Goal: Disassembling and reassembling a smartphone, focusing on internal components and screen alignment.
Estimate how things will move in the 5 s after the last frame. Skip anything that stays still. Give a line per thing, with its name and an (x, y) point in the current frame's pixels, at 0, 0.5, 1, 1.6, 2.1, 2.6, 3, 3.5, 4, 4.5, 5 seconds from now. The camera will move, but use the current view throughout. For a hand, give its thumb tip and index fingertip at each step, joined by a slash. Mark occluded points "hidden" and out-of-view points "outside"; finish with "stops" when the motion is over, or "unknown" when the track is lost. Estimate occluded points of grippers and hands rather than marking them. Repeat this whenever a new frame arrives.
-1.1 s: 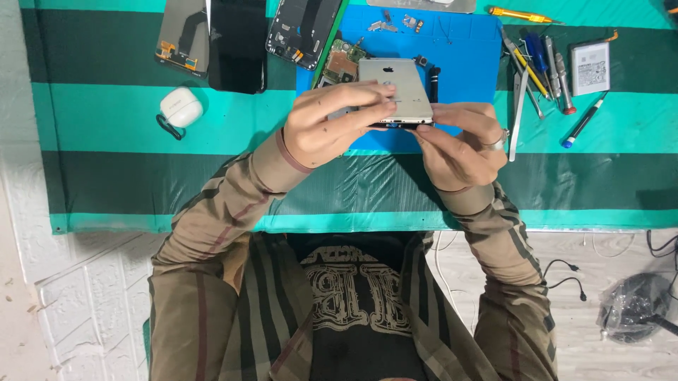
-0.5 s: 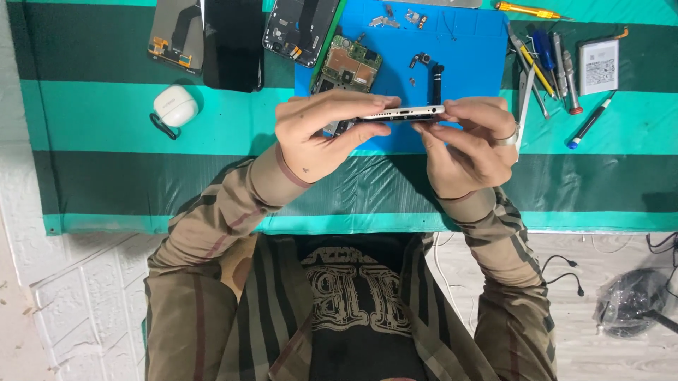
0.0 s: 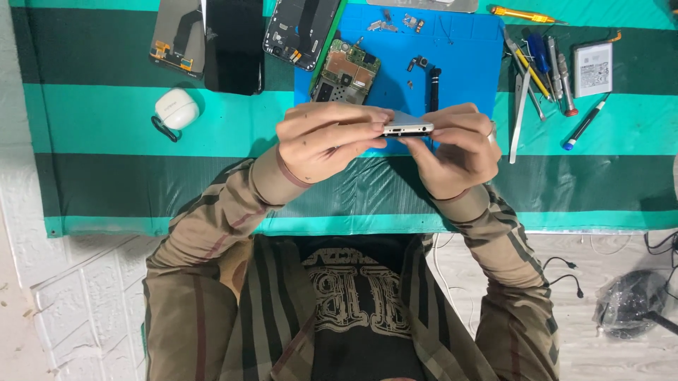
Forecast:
silver iPhone with black screen: (396, 126) (396, 124) (393, 125) (392, 121) (394, 121) (396, 127) (398, 136) (386, 154) (393, 145) (382, 87) (421, 72)
left hand: (382, 130)/(383, 130) (384, 133)/(378, 131) (383, 134)/(379, 130) (384, 134)/(378, 130) (382, 135)/(379, 133) (387, 137)/(382, 135) (389, 141)/(385, 134) (384, 129)/(374, 109) (392, 138)/(392, 119) (331, 64)/(329, 57) (359, 83)/(364, 74)
right hand: (404, 134)/(430, 133) (408, 131)/(428, 116) (406, 138)/(428, 133) (412, 134)/(428, 135) (411, 132)/(428, 135) (410, 135)/(432, 128) (407, 143)/(427, 134) (401, 121)/(421, 110) (400, 138)/(425, 127) (400, 113)/(416, 84) (431, 127)/(497, 20)

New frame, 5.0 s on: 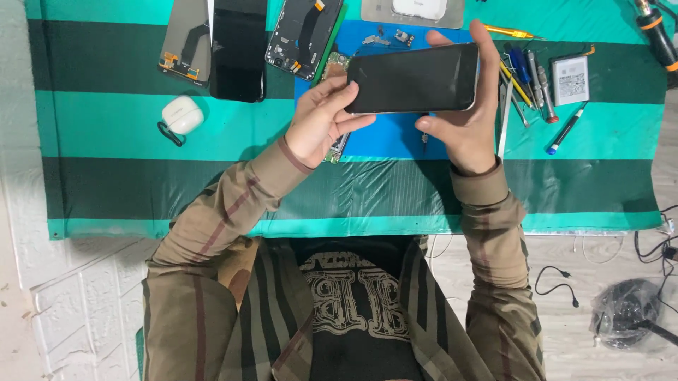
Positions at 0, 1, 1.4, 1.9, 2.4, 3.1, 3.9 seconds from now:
silver iPhone with black screen: (411, 78) (425, 90) (420, 90) (421, 96) (427, 102) (445, 105) (407, 93)
left hand: (354, 90)/(358, 82) (377, 118)/(382, 109) (365, 122)/(379, 111) (373, 123)/(382, 122) (372, 131)/(379, 123) (369, 138)/(396, 121) (381, 121)/(384, 110)
right hand: (422, 127)/(476, 29) (462, 106)/(478, 46) (459, 105)/(465, 46) (459, 107)/(463, 47) (470, 113)/(478, 37) (493, 84)/(502, 47) (381, 144)/(378, 131)

